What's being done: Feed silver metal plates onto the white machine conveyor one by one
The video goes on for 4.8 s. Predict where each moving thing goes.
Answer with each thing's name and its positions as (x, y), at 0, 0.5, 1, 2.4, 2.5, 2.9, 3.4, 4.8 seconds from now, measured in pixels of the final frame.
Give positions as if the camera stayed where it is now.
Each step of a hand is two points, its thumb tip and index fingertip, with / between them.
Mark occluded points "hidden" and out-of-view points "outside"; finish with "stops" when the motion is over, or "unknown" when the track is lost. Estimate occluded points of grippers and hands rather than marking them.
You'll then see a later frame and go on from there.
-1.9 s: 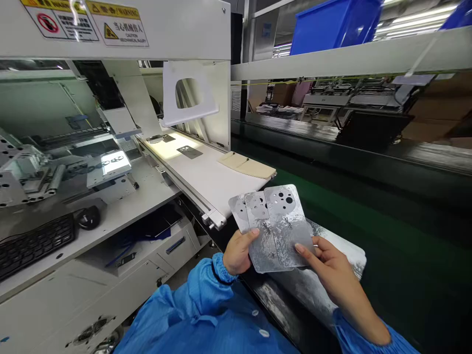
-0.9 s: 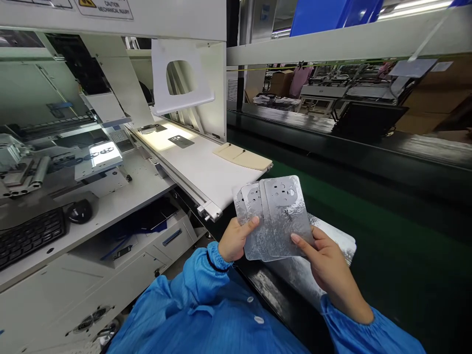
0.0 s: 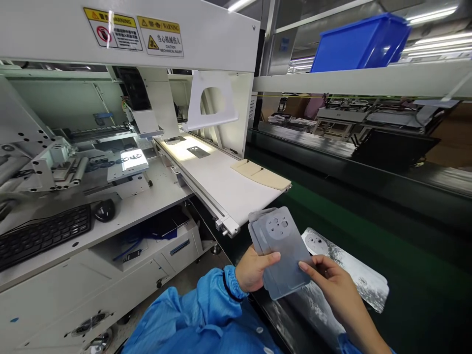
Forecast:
stack of silver metal plates: (277, 253) (262, 263) (258, 252) (260, 243) (260, 244) (260, 245) (280, 259) (351, 263)
silver metal plate: (286, 251) (255, 190) (229, 177) (226, 169) stops
left hand: (283, 253)/(286, 239) (265, 265)/(279, 259) (260, 262)/(270, 256) (259, 261)/(274, 254) (259, 261)/(274, 254) (259, 261)/(271, 257) (280, 256)/(295, 277) (305, 306)/(301, 291)
right hand: (299, 261)/(305, 266) (266, 190)/(272, 191) (227, 202)/(231, 190) (224, 191)/(229, 180) (224, 192)/(229, 180) (236, 192)/(237, 182) (280, 297)/(293, 271) (330, 342)/(327, 304)

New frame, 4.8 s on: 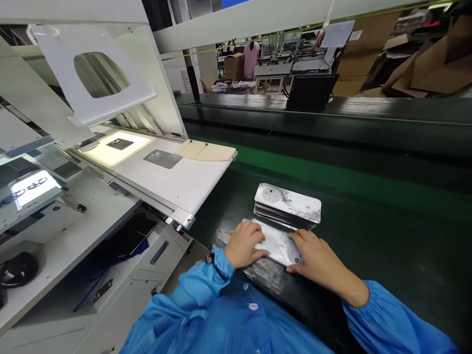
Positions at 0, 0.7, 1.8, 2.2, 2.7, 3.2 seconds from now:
stack of silver metal plates: (274, 243) (279, 248) (222, 227) (216, 226) (221, 211) (220, 210)
left hand: (269, 250)/(264, 240) (272, 259)/(264, 246) (229, 228)/(233, 220) (227, 236)/(229, 216) (222, 221)/(229, 218) (226, 227)/(229, 212)
right hand: (292, 266)/(286, 239) (289, 253)/(291, 240) (229, 210)/(227, 216) (228, 210)/(221, 213) (226, 192)/(226, 198) (221, 192)/(220, 200)

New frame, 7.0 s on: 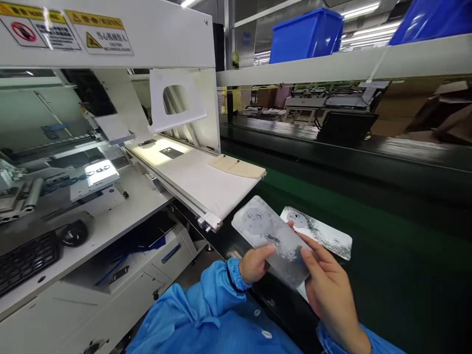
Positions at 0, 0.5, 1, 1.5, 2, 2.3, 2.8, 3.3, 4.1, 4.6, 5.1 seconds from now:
stack of silver metal plates: (271, 239) (264, 228) (246, 245) (244, 242) (243, 241) (245, 241) (246, 240) (251, 242) (278, 238) (285, 233) (288, 230)
silver metal plate: hidden (269, 230) (212, 175) (200, 169) (200, 167) stops
left hand: (274, 243)/(291, 234) (260, 225)/(268, 222) (247, 244)/(256, 244) (246, 245)/(251, 242) (245, 245)/(253, 240) (245, 246)/(253, 242) (244, 245)/(250, 243) (251, 240)/(257, 238) (268, 233)/(269, 229) (266, 230)/(268, 227) (259, 222)/(270, 225)
right hand: (306, 245)/(297, 232) (290, 237)/(295, 247) (228, 176)/(233, 179) (204, 195)/(210, 183) (204, 190)/(209, 179) (203, 189)/(209, 178) (208, 187)/(212, 175) (271, 227)/(272, 223) (286, 231)/(288, 233) (307, 222)/(309, 220) (310, 219)/(311, 215)

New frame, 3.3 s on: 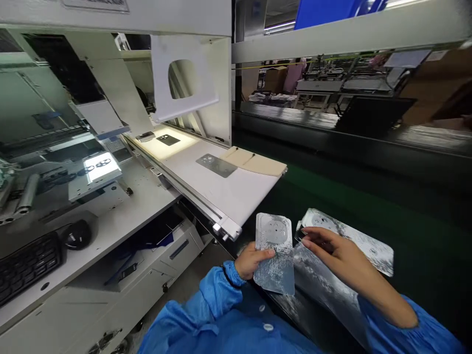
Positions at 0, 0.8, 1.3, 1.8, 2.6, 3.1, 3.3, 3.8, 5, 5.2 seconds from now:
stack of silver metal plates: (274, 253) (310, 252) (321, 248) (324, 245) (324, 280) (297, 259) (291, 253) (271, 258) (266, 253) (266, 249)
silver metal plate: hidden hidden hidden hidden hidden hidden (322, 270) (298, 220) (230, 176) (227, 173)
left hand: (277, 253)/(279, 247) (302, 248)/(297, 240) (299, 245)/(296, 238) (291, 235)/(299, 235) (339, 302)/(349, 275) (300, 250)/(310, 247) (301, 250)/(296, 236) (273, 254)/(281, 252) (270, 254)/(279, 247) (269, 255)/(278, 246)
right hand: (302, 239)/(299, 231) (325, 247)/(321, 246) (354, 238)/(351, 233) (357, 235)/(354, 227) (312, 259)/(320, 241) (304, 267)/(308, 234) (302, 263)/(305, 253) (311, 211)/(304, 203) (230, 204)/(235, 188) (228, 202)/(234, 186)

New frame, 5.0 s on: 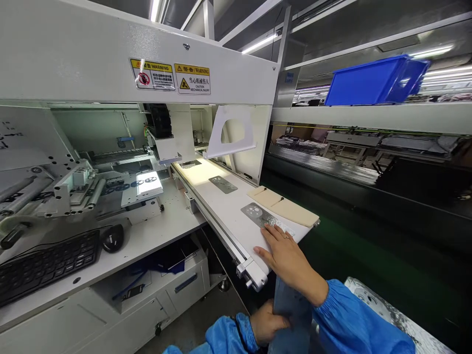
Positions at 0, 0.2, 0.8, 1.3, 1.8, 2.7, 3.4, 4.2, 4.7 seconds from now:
stack of silver metal plates: (291, 320) (290, 314) (292, 305) (291, 303) (291, 303) outside outside outside outside
silver metal plate: (262, 218) (260, 216) (258, 213) (257, 211) (256, 211) (241, 201) stops
stack of silver metal plates: hidden hidden hidden hidden hidden outside outside outside (311, 330)
left hand: (298, 322)/(308, 317) (296, 324)/(306, 316) (295, 325)/(303, 312) (294, 323)/(304, 313) (296, 324)/(305, 313) outside/(342, 303) (369, 343)/(376, 302) outside (331, 352)/(322, 321)
right hand: (254, 246)/(260, 229) (253, 243)/(259, 227) (251, 235)/(256, 222) (247, 233)/(253, 220) (250, 234)/(255, 220) outside outside/(423, 351) outside outside/(342, 334)

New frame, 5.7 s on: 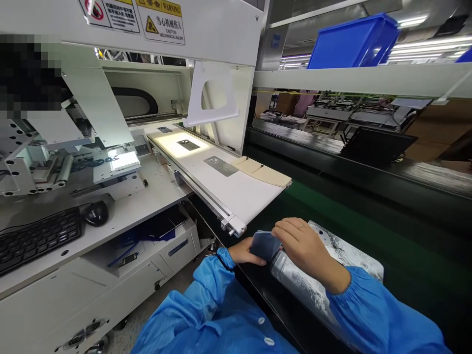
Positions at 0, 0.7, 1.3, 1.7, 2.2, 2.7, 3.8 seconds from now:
stack of silver metal plates: (265, 247) (270, 244) (272, 238) (273, 237) (270, 238) (276, 237) (272, 245)
left hand: (269, 270)/(278, 249) (270, 266)/(275, 242) (274, 263)/(275, 245) (275, 262)/(276, 243) (276, 246)/(276, 244) (277, 256)/(281, 237) (281, 245)/(283, 244)
right hand: (283, 232)/(273, 237) (289, 229)/(280, 234) (290, 221)/(284, 228) (290, 221)/(285, 228) (281, 228)/(275, 237) (289, 218)/(284, 226) (286, 227)/(278, 234)

